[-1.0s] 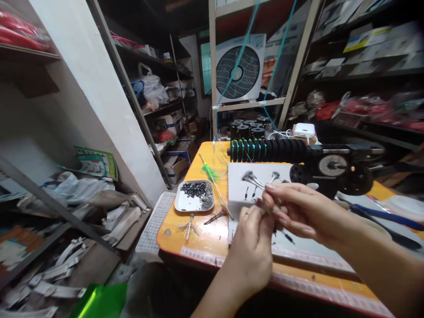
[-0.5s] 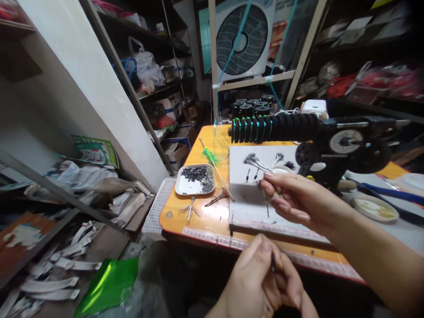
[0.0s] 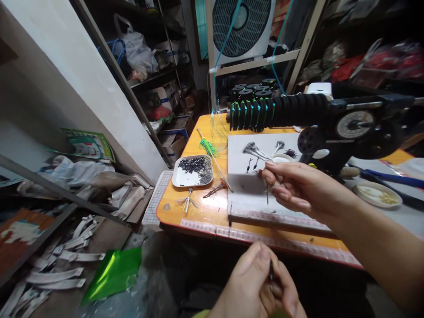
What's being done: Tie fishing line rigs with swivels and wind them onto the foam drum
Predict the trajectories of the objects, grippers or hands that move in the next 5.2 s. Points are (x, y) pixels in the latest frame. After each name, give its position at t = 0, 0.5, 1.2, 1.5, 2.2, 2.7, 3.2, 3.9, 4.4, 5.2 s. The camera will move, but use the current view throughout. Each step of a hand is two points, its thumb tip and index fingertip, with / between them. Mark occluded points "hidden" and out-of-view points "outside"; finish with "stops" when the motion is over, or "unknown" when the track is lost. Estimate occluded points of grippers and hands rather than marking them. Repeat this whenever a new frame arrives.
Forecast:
beaded fishing line rig with black sinker and swivel: (271, 270) (275, 270) hidden hidden (259, 281) (259, 260) (263, 273) hidden hidden (267, 253)
left hand: (258, 243)/(274, 273) (263, 249)/(286, 268) (268, 185)/(275, 208) (263, 207)/(277, 238) (251, 246)/(278, 284) (247, 253)/(279, 287) (247, 253)/(282, 281) (260, 183)/(271, 188) (269, 234)/(290, 261) (259, 249)/(284, 275)
right hand: (263, 164)/(269, 182) (263, 164)/(263, 181) (264, 162)/(257, 178) (257, 150)/(282, 175) (255, 153)/(275, 176) (258, 156)/(274, 178) (259, 154)/(276, 177) (258, 165)/(245, 178) (259, 155)/(275, 176) (259, 158)/(272, 178)

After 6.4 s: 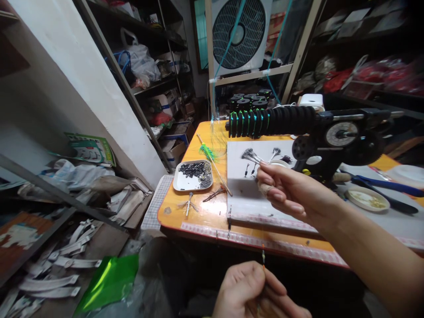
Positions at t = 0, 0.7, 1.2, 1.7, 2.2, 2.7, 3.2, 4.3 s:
beaded fishing line rig with black sinker and swivel: (264, 261) (238, 247) (246, 242) (257, 234) (273, 224) (273, 248) (273, 275) (261, 222)
left hand: (252, 266)/(278, 295) (235, 250)/(230, 229) (244, 220)/(244, 202) (279, 209)/(304, 224) (238, 201)/(265, 204) (287, 227)/(303, 247) (263, 254)/(288, 288) (253, 209)/(278, 225)
right hand: (257, 165)/(271, 184) (261, 155)/(252, 152) (264, 150)/(266, 170) (277, 170)/(280, 195) (281, 191)/(287, 222) (285, 198)/(289, 226) (272, 196)/(281, 222) (274, 200)/(249, 204)

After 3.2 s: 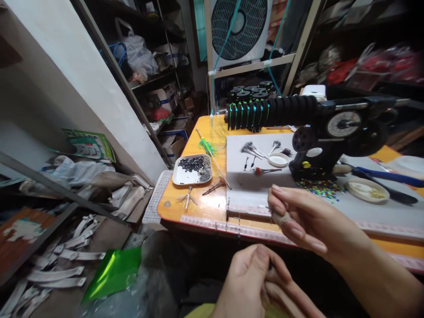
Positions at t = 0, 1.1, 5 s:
beaded fishing line rig with black sinker and swivel: (270, 263) (259, 213) (259, 287)
left hand: (260, 244)/(285, 275) (251, 201)/(276, 216) unknown
right hand: (270, 187)/(279, 213) (272, 191)/(247, 196) (259, 239)/(245, 243)

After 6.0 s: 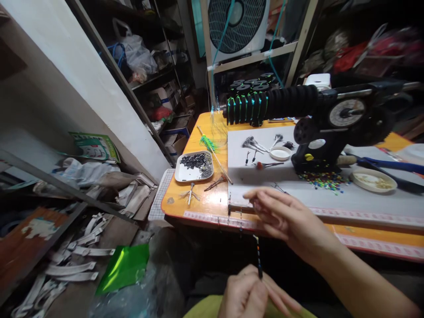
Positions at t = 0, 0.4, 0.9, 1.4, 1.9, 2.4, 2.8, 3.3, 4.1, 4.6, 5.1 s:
beaded fishing line rig with black sinker and swivel: (260, 267) (262, 224) (262, 237) (261, 251) (261, 264) (262, 266) (263, 267) hidden hidden (278, 219) (279, 228)
right hand: (257, 194)/(251, 202) (259, 174)/(254, 190) (270, 167)/(273, 189) (265, 161)/(284, 182) (260, 235)/(263, 243) (259, 225)/(262, 237) (258, 224)/(263, 240) (262, 163)/(254, 155) (273, 151)/(273, 174) (270, 159)/(272, 177) (271, 159)/(273, 177)

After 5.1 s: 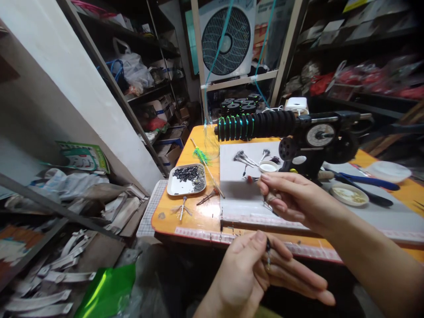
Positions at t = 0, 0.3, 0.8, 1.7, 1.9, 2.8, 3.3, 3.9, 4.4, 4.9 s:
beaded fishing line rig with black sinker and swivel: (268, 246) (268, 246) (257, 193) hidden hidden (257, 249) (258, 244) (256, 229) (255, 217) (257, 225)
left hand: (261, 230)/(290, 259) (262, 232)/(290, 260) (253, 185)/(270, 187) (255, 209)/(276, 220) (255, 216)/(276, 236) (252, 231)/(276, 255) (260, 228)/(280, 251) (262, 181)/(260, 163) (264, 179)/(266, 193) (259, 206)/(267, 220)
right hand: (258, 177)/(262, 193) (258, 176)/(261, 192) (265, 169)/(245, 177) (251, 153)/(258, 174) (253, 156)/(256, 175) (252, 159)/(262, 178) (256, 156)/(260, 175) (259, 148)/(248, 162) (257, 152)/(267, 173) (252, 155)/(265, 174)

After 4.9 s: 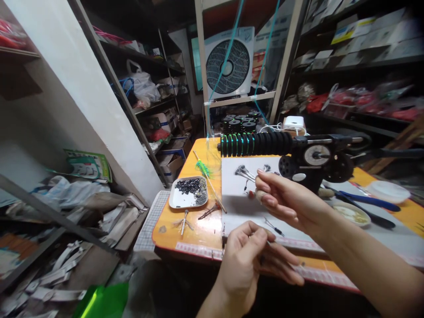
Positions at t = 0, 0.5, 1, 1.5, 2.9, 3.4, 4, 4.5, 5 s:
beaded fishing line rig with black sinker and swivel: (260, 244) (262, 252) (251, 256) (252, 260) hidden (273, 274) outside outside hidden
left hand: (261, 224)/(269, 238) (256, 231)/(269, 249) (241, 255)/(248, 257) (239, 260)/(247, 267) (251, 221)/(248, 203) (268, 271)/(288, 309) (269, 296)/outside (276, 308)/outside (267, 245)/(284, 264)
right hand: (253, 173)/(266, 191) (254, 181)/(249, 197) (254, 227)/(257, 236) (252, 223)/(254, 238) (261, 176)/(263, 198) (265, 214)/(265, 237) (267, 229)/(273, 252) (268, 227)/(269, 249) (271, 234)/(256, 241)

